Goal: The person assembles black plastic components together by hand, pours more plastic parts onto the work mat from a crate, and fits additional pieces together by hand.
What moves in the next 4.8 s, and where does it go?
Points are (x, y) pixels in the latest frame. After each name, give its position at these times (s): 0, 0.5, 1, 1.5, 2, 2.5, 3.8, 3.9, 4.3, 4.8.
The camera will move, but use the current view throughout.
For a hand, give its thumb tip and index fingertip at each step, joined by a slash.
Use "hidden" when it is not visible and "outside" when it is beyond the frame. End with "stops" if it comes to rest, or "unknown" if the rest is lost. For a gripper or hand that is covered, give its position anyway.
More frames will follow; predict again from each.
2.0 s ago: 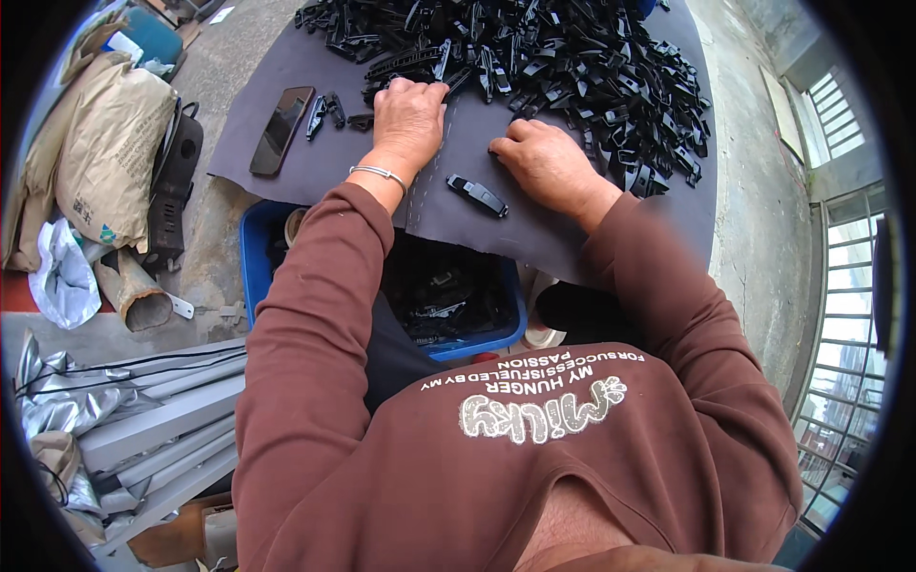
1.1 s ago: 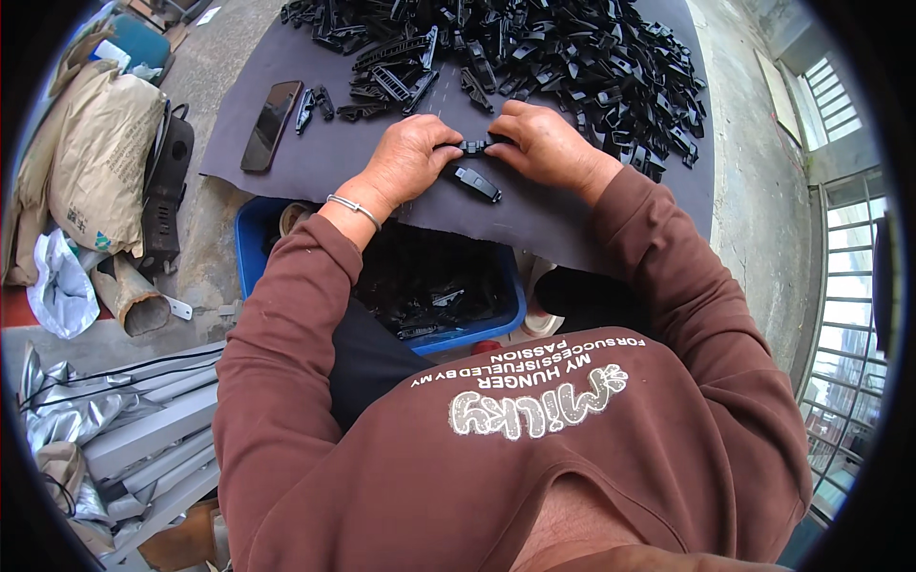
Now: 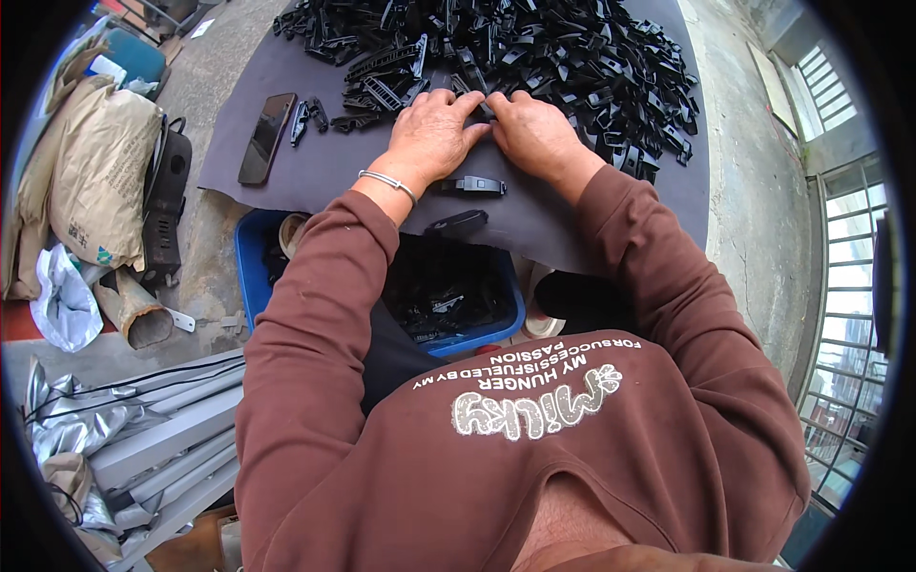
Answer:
long black plastic clip body: (471, 100) (465, 139) (452, 147) hidden hidden hidden hidden hidden hidden hidden
small black plastic clip lever: (494, 103) (513, 132) (469, 146) hidden hidden hidden hidden hidden hidden hidden
long black plastic clip body: (414, 93) (414, 93) (414, 93) (417, 96) (454, 128) (466, 141) (456, 142) (462, 155) hidden hidden
small black plastic clip lever: hidden hidden hidden (490, 99) (512, 128) (498, 142) (470, 143) hidden hidden hidden
long black plastic clip body: hidden hidden hidden hidden hidden hidden hidden hidden (420, 132) (447, 155)
small black plastic clip lever: hidden hidden hidden hidden hidden hidden hidden hidden (476, 97) (499, 126)
left hand: (469, 129)/(471, 100) (447, 154)/(449, 143) (448, 153)/(449, 140) (410, 123)/(406, 93) (418, 144)/(446, 111) (456, 140)/(474, 117) (455, 147)/(465, 121) (452, 160)/(467, 136) (408, 137)/(412, 120) (432, 160)/(433, 141)
right hand: (489, 124)/(500, 107) (519, 139)/(520, 123) (472, 158)/(475, 141) (495, 109)/(505, 91) (519, 126)/(528, 119) (497, 156)/(502, 141) (470, 159)/(481, 142) (471, 172)/(480, 152) (468, 109)/(489, 90) (502, 133)/(516, 130)

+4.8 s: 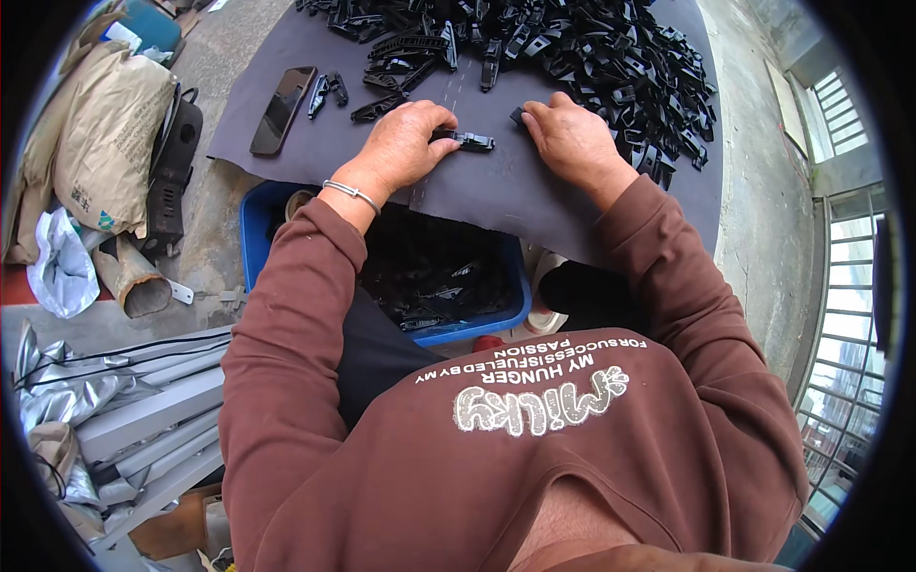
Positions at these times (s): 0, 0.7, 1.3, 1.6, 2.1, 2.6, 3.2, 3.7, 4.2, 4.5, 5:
long black plastic clip body: (465, 140) (457, 133) (437, 218) hidden hidden hidden hidden hidden hidden hidden hidden
small black plastic clip lever: (520, 116) (481, 127) hidden hidden hidden hidden hidden hidden hidden hidden hidden
long black plastic clip body: (376, 109) (376, 109) (385, 104) (438, 99) (467, 122) (468, 166) (476, 165) (466, 160) (483, 183) stops
small black plastic clip lever: hidden hidden hidden hidden (528, 126) (532, 161) (516, 160) (480, 160) hidden hidden hidden
long black plastic clip body: hidden hidden hidden hidden hidden (456, 124) (456, 124) (456, 124) (471, 127) (459, 146) (491, 153)
small black plastic clip lever: hidden hidden hidden hidden hidden hidden hidden hidden (511, 135) (528, 150) (527, 150)
left hand: (450, 144)/(453, 125) (448, 141)/(448, 126) (407, 138)/(400, 109) (448, 112)/(443, 76) (475, 132)/(486, 103) (454, 166)/(456, 147) (458, 170)/(458, 154) (463, 171)/(463, 156) (454, 134)/(460, 111) (450, 134)/(452, 114) (462, 163)/(468, 152)
right hand: (523, 122)/(535, 121) (484, 137)/(489, 124) (546, 97)/(557, 77) (565, 86)/(570, 70) (543, 118)/(537, 107) (531, 171)/(533, 150) (518, 170)/(517, 152) (489, 173)/(492, 158) (507, 150)/(507, 131) (531, 154)/(539, 143) (527, 164)/(524, 143)

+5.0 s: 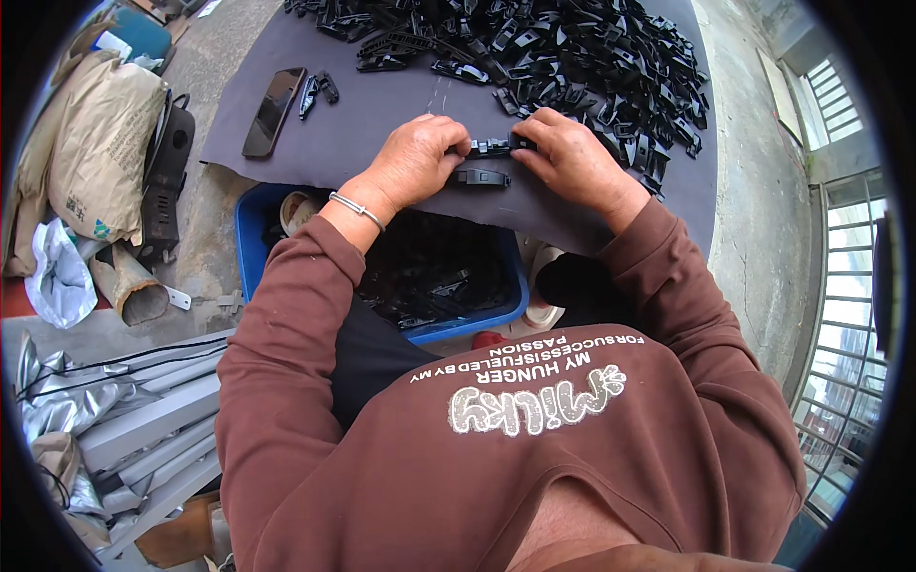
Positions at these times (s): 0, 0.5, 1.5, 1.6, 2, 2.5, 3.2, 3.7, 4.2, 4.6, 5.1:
long black plastic clip body: hidden hidden (442, 87) (439, 96) (473, 152) (475, 150) (457, 146) (471, 170) stops
small black plastic clip lever: hidden hidden hidden (522, 121) (523, 147) (517, 146) (468, 146) hidden hidden hidden hidden
bunch of black plastic clip parts: (318, 92) (318, 92) (318, 92) (318, 92) (318, 92) (318, 92) (318, 92) (325, 85) (409, 83) (411, 78) hidden
left hand: (456, 158)/(462, 146) (461, 157)/(460, 146) (447, 102)/(438, 89) (432, 110)/(426, 97) (451, 151)/(455, 134) (453, 152)/(460, 124) (452, 158)/(462, 124) (332, 91)/(304, 72) (399, 100)/(390, 82) (410, 115)/(415, 105) (428, 125)/(436, 119)
right hand: (521, 157)/(517, 136) (504, 162)/(506, 148) (524, 128)/(525, 122) (527, 132)/(526, 126) (515, 157)/(518, 136) (517, 159)/(525, 146) (468, 162)/(477, 146) (472, 135)/(487, 119) (489, 135)/(492, 125) (539, 135)/(537, 127) (513, 152)/(513, 132)

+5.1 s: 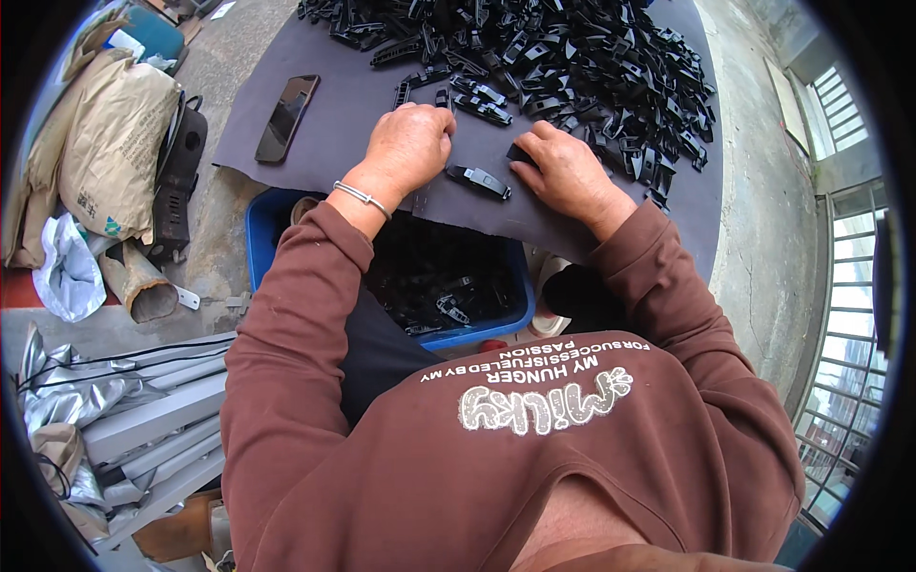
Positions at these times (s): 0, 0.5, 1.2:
small black plastic clip lever: (518, 153) (544, 134) (504, 152)
long black plastic clip body: (444, 106) (462, 127) (481, 151)
left hand: (440, 136)/(448, 130) (444, 126)/(458, 107) (468, 155)/(483, 121)
right hand: (522, 165)/(523, 145) (541, 145)/(548, 130) (499, 167)/(500, 152)

